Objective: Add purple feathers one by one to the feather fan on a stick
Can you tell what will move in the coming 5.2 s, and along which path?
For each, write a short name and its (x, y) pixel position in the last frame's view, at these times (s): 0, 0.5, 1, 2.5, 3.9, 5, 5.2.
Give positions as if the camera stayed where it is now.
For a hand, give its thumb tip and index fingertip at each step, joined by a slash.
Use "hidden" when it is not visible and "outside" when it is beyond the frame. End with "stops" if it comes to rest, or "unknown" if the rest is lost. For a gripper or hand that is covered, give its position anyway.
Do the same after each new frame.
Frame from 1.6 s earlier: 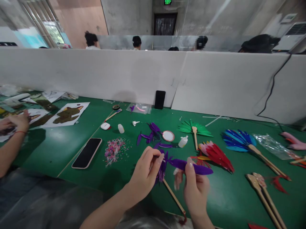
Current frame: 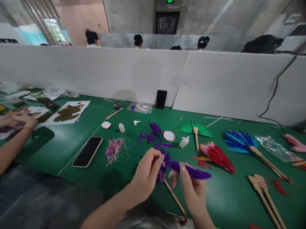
long purple feather: (189, 170) (190, 170) (184, 170) (192, 179) (183, 182) (182, 173) (183, 172)
left hand: (160, 156)/(161, 164) (164, 162)/(163, 162) (157, 158)/(159, 161) (161, 155)/(163, 162) (161, 167)/(150, 169) (118, 147)/(116, 154) (119, 146)/(118, 153)
right hand: (181, 163)/(174, 181) (172, 157)/(170, 176) (167, 158)/(167, 179) (170, 162)/(169, 180) (168, 167)/(166, 187) (170, 160)/(161, 178) (170, 159)/(161, 178)

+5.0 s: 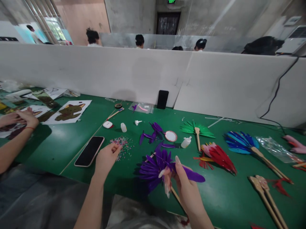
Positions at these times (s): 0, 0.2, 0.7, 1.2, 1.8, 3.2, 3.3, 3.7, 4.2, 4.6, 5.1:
long purple feather: (187, 173) (188, 172) (186, 171) (189, 172) (190, 173) (195, 153) (195, 150) (197, 141) (196, 136) stops
left hand: (121, 147)/(119, 153) (121, 145)/(120, 152) (164, 160)/(167, 167) (164, 162)/(166, 167) (164, 162)/(166, 167) (169, 141)/(172, 147) (168, 139)/(173, 144) (173, 133)/(175, 138) (174, 129)/(177, 134) stops
right hand: (175, 160)/(166, 178) (175, 158)/(165, 178) (173, 160)/(167, 182) (172, 160)/(174, 186) (171, 161)/(175, 189) (178, 141)/(176, 162) (178, 139)/(177, 159) (180, 130)/(179, 150) (180, 126)/(179, 142) stops

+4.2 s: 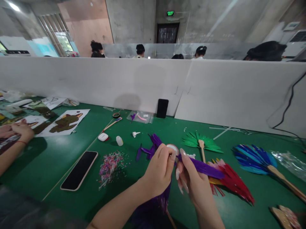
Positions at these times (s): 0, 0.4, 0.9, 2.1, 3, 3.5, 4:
long purple feather: (201, 167) (197, 165) (198, 166) (199, 170) (214, 200) outside outside
left hand: (172, 154)/(176, 160) (170, 153)/(174, 160) (170, 155)/(175, 159) (168, 157)/(173, 162) (170, 173)/(176, 182) (177, 192)/(181, 187) (180, 189)/(179, 188)
right hand: (180, 153)/(179, 173) (178, 152)/(177, 172) (179, 152)/(177, 173) (178, 155)/(177, 177) (186, 173)/(180, 203) (204, 195)/(195, 227) (200, 198)/(196, 226)

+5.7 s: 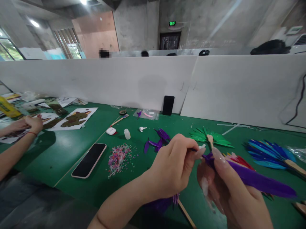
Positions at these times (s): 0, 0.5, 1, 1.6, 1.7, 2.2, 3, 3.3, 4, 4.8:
long purple feather: (246, 176) (247, 178) (247, 179) (251, 181) (252, 181) (255, 184) (245, 173) (228, 145) (249, 138) (241, 133)
left hand: (198, 154)/(200, 154) (194, 151)/(199, 155) (195, 150)/(198, 156) (198, 148)/(199, 156) (199, 148)/(199, 157) (210, 166)/(204, 157) (193, 160)/(202, 158) (188, 144)/(187, 132) (196, 156)/(199, 142) (202, 162)/(205, 150)
right hand: (211, 152)/(213, 189) (211, 152)/(214, 194) (208, 154)/(215, 194) (212, 156)/(215, 191) (212, 154)/(212, 188) (212, 157)/(211, 190) (211, 161)/(217, 193) (200, 160)/(202, 148) (201, 154)/(201, 153) (215, 152)/(203, 161)

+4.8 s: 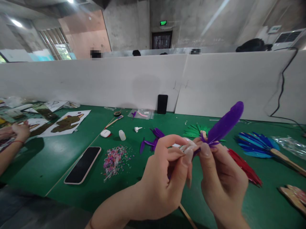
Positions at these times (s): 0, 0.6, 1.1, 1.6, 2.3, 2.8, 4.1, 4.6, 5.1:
long purple feather: (222, 127) (232, 129) (236, 127) (238, 133) (258, 151) (256, 144) (247, 161) (255, 155) (246, 148)
left hand: (189, 158)/(191, 146) (187, 156)/(186, 144) (185, 150)/(183, 144) (183, 152)/(186, 144) (186, 153)/(185, 145) (186, 150)/(183, 143) (192, 167)/(209, 163) (187, 159)/(192, 152) (184, 157)/(186, 147)
right hand: (201, 147)/(191, 157) (198, 151)/(190, 148) (196, 156)/(192, 152) (194, 153)/(200, 143) (198, 160)/(202, 157) (193, 163)/(206, 148) (200, 170)/(213, 171) (192, 165)/(196, 162) (194, 169)/(195, 158)

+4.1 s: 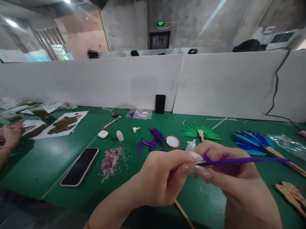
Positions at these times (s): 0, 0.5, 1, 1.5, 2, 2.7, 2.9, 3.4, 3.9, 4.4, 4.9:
long purple feather: (240, 160) (247, 154) (239, 147) (227, 145) (244, 170) (245, 185) (247, 188) (247, 180) (243, 160) (240, 152) (237, 158)
left hand: (187, 167)/(204, 163) (183, 160)/(187, 152) (179, 157)/(181, 147) (184, 163)/(196, 162) (188, 165)/(199, 161) (184, 152)/(180, 145) (187, 153)/(184, 145) (186, 147)/(181, 143) (179, 144)/(176, 141) (177, 142)/(175, 140) (175, 146)/(175, 141)
right hand: (195, 170)/(208, 171) (188, 165)/(191, 162) (189, 169)/(191, 158) (188, 160)/(196, 162) (199, 170)/(204, 171) (198, 168)/(204, 172) (200, 166)/(207, 181) (189, 166)/(203, 172) (190, 168)/(191, 156) (189, 158)/(191, 148) (192, 158)/(195, 166)

